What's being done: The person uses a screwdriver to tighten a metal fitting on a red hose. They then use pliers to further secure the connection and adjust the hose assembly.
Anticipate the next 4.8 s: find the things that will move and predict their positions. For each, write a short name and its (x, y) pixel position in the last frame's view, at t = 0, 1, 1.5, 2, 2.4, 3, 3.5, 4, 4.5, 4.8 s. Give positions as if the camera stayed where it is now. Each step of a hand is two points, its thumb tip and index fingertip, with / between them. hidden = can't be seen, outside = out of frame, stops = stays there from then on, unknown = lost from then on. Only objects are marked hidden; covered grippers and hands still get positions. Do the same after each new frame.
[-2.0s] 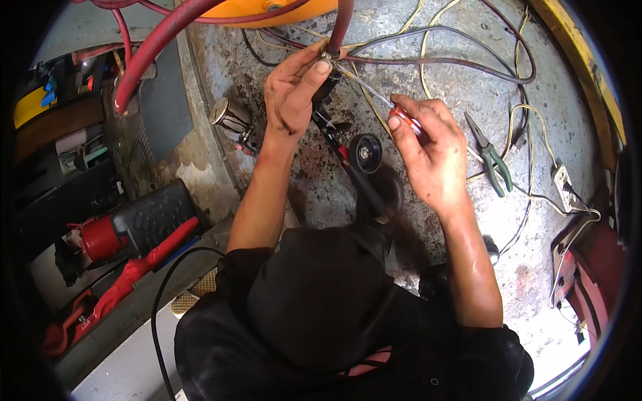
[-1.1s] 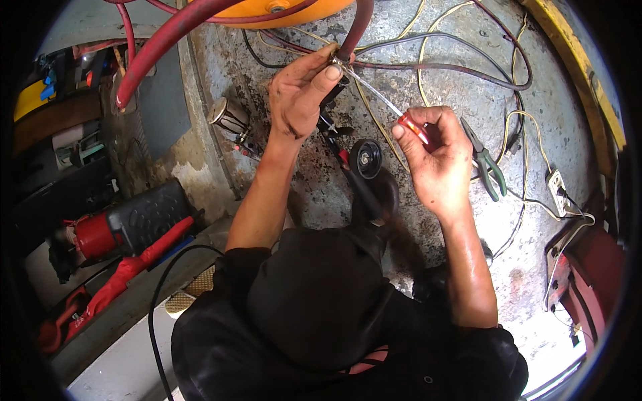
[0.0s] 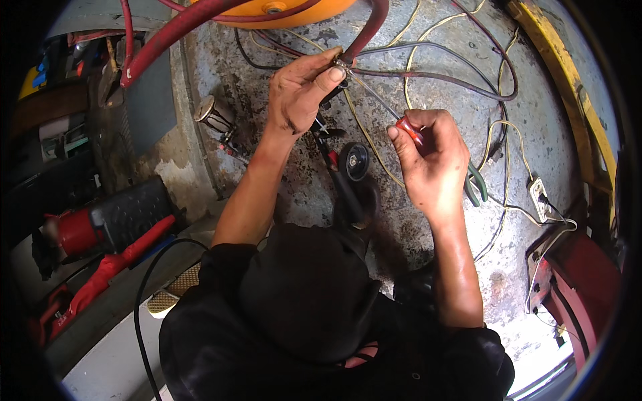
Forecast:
red-handled screwdriver: (398, 119) (399, 119) (389, 128) (378, 135) (390, 138) (383, 141) (386, 140) (382, 145) (388, 142) (388, 145)
red air hose: (213, 6) (255, 8) (261, 10) (266, 14) (276, 21) (278, 25) (273, 15) (268, 12) (273, 1) (270, 12)
black spray gun with round cap: (335, 156) (336, 156) (337, 153) (341, 156) (346, 157) (345, 157) (348, 157) stops
left hand: (337, 71)/(339, 50) (338, 63)/(355, 49) (339, 64)/(346, 51) (337, 70)/(344, 54) (336, 73)/(347, 55) (333, 73)/(344, 56) (326, 72)/(336, 54) (329, 73)/(341, 55) (335, 69)/(345, 54) (343, 70)/(352, 55)
right hand: (398, 129)/(412, 121) (399, 128)/(408, 125) (384, 138)/(402, 135) (386, 139)/(381, 147) (380, 147)/(394, 146) (375, 153)/(392, 151) (388, 148)/(393, 146) (396, 146)/(378, 158) (389, 149)/(395, 151) (398, 147)/(390, 153)

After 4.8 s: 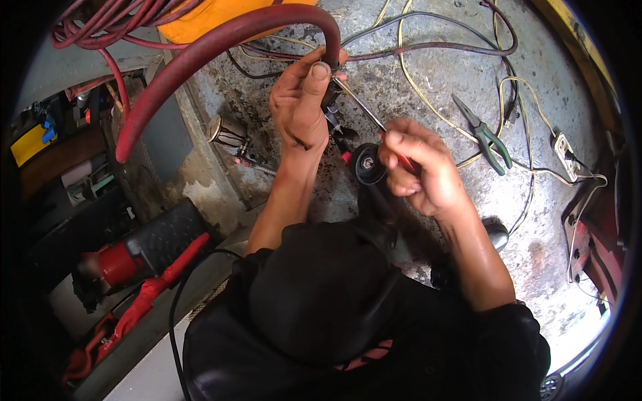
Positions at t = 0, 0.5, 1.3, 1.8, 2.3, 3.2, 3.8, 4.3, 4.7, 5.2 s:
red-handled screwdriver: (383, 129) (381, 139) (406, 97) (437, 141) (434, 150) (417, 123) (424, 125) stops
red air hose: (231, 32) (220, 22) (263, 54) (282, 110) (294, 97) outside (403, 7) outside outside outside
black spray gun with round cap: (349, 153) (354, 154) (382, 157) (403, 171) (399, 178) (393, 174) (396, 179) stops
left hand: (317, 65)/(325, 47) (314, 68)/(326, 47) (341, 68)/(375, 72) (363, 98)/(383, 91) (372, 107)/(396, 101) (387, 79)/(375, 66) (401, 71)/(394, 59) (402, 75)/(391, 64) (404, 80)/(394, 69) (398, 73)/(386, 58)
right hand: (393, 129)/(388, 136) (397, 133)/(380, 153) (411, 110)/(419, 102) (434, 147)/(430, 160) (429, 153)/(425, 168) (418, 127)/(415, 152) (425, 131)/(419, 155) (431, 133)/(423, 154) (427, 137)/(422, 157) (426, 135)/(421, 156)

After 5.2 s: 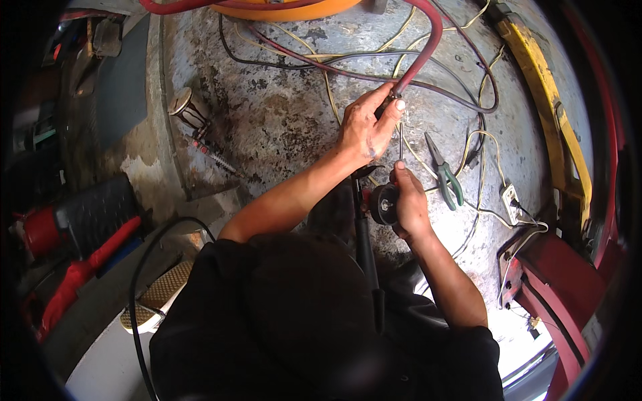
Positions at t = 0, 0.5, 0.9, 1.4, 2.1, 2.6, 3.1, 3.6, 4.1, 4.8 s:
red-handled screwdriver: (400, 156) (446, 102) (483, 119) (477, 148) (419, 150) (413, 142) (415, 155) (428, 183) (432, 187) (429, 196)
red air hose: (433, 30) outside hidden outside (280, 54) (277, 49) (270, 36) (238, 26) (232, 50) (219, 74)
black spray gun with round cap: (366, 197) (369, 155) (399, 166) (373, 181) (365, 164) (362, 161) (376, 170) (384, 185) (390, 194) (396, 200)
left hand: (401, 103)/(389, 85) (378, 36)/(388, 17) (403, 21)/outside (412, 79)/(409, 27) (371, 98)/(379, 71) (369, 85)/(380, 72) (372, 97)/(381, 80) (377, 126)/(385, 90) (382, 139)/(392, 97) (378, 155)/(392, 101)
right hand: (401, 163)/(389, 180) (446, 121)/(450, 100) (480, 148)/(491, 109) (480, 177)/(480, 148) (421, 165)/(428, 151) (415, 156)/(421, 143) (425, 159)/(411, 166) (420, 199)/(439, 179) (428, 198)/(441, 176) (427, 215)/(441, 192)

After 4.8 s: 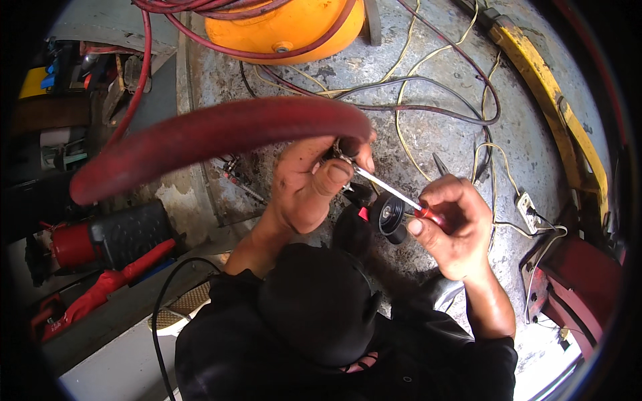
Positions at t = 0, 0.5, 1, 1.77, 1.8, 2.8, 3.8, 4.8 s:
red-handled screwdriver: (414, 206) (404, 210) (410, 205) (414, 209) (416, 209) (405, 214) (425, 191) (417, 218)
red air hose: (236, 124) (223, 105) (219, 91) (230, 88) (229, 89) (221, 100) (230, 85) (223, 90)
black spray gun with round cap: (369, 207) (375, 213) (376, 210) (386, 213) (385, 212) (384, 205) (390, 190) (391, 205)
left hand: (343, 171)/(365, 130) (340, 177)/(369, 136) (335, 170)/(362, 129) (341, 176)/(368, 136) (340, 173)/(366, 135) (333, 174)/(363, 132) (335, 161)/(363, 122) (333, 177)/(371, 132)
right hand: (412, 222)/(425, 202) (427, 210)/(399, 214) (429, 207)/(420, 212) (416, 229)/(420, 213) (412, 229)/(422, 208) (426, 209)/(409, 227) (419, 209)/(444, 189) (436, 221)/(421, 220)

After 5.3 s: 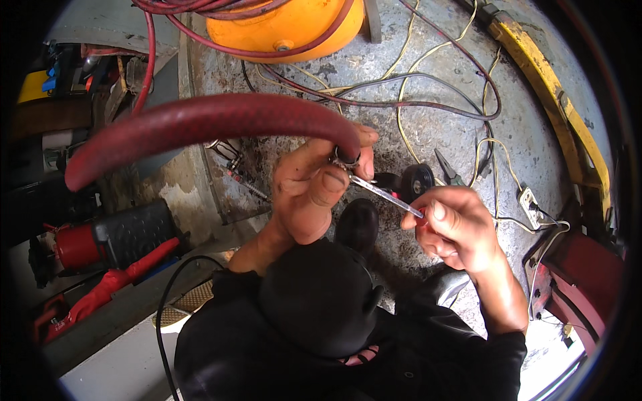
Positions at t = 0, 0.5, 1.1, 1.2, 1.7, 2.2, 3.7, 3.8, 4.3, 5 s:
red-handled screwdriver: (414, 212) (423, 201) (428, 199) (425, 203) (422, 199) (424, 197) (419, 191) stops
red air hose: (221, 115) (221, 89) (223, 102) (224, 83) (235, 80) (224, 55) (230, 50) (225, 54) (231, 43) (260, 24)
black spray gun with round cap: (391, 183) (388, 173) (387, 163) (384, 160) (383, 163) (390, 165) (368, 151) (368, 150) (369, 154) (368, 181)
left hand: (334, 178)/(370, 133) (334, 164)/(365, 123) (332, 166)/(360, 117) (341, 159)/(360, 111) (343, 153)/(358, 112) (346, 152)/(364, 109) (334, 143)/(350, 108) (333, 143)/(350, 108) (341, 138)/(356, 105) (350, 132)/(374, 122)
right hand: (434, 205)/(409, 224) (417, 221)/(439, 198) (430, 215)/(451, 193) (425, 223)/(444, 199) (424, 214)/(434, 195) (443, 203)/(426, 213) (417, 209)/(439, 190) (420, 203)/(444, 189) (420, 194)/(435, 184) (432, 195)/(430, 200)

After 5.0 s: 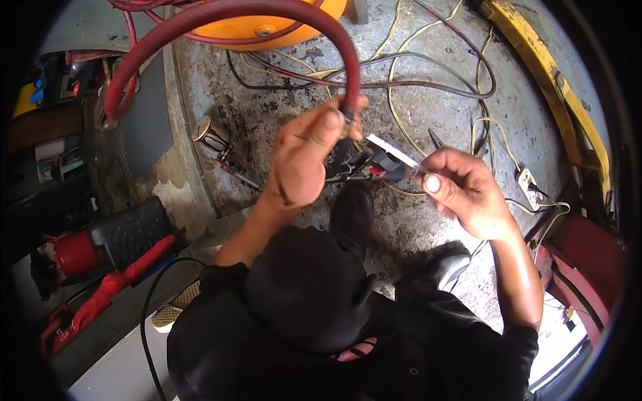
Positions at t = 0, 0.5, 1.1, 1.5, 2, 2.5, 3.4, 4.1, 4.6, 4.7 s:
red-handled screwdriver: (416, 167) (400, 146) (404, 141) (403, 143) (407, 144) (445, 143) (462, 136) (463, 151) (482, 144) (477, 150)
red air hose: (236, 7) (299, 8) (341, 12) (341, 13) (338, 10) (369, 19) (389, 17) (399, 20) (406, 26) (403, 28)
black spray gun with round cap: (359, 163) (353, 178) (362, 170) (360, 172) (357, 171) (360, 165) (368, 175) (367, 196) (372, 201) (373, 203)
left hand: (337, 112)/(362, 101) (319, 92)/(365, 95) (336, 81)/(375, 103) (331, 81)/(374, 104) (331, 81)/(373, 100) (349, 75)/(384, 101) (370, 81)/(400, 103) (383, 88)/(410, 118) (391, 88)/(414, 118) (390, 89)/(414, 116)
right hand: (429, 176)/(426, 182) (380, 156)/(391, 158) (387, 149)/(394, 158) (384, 152)/(393, 159) (384, 150)/(397, 153) (452, 160)/(446, 125) (458, 154)/(469, 127) (468, 158)/(473, 166) (491, 163)/(497, 138) (481, 166)/(491, 151)

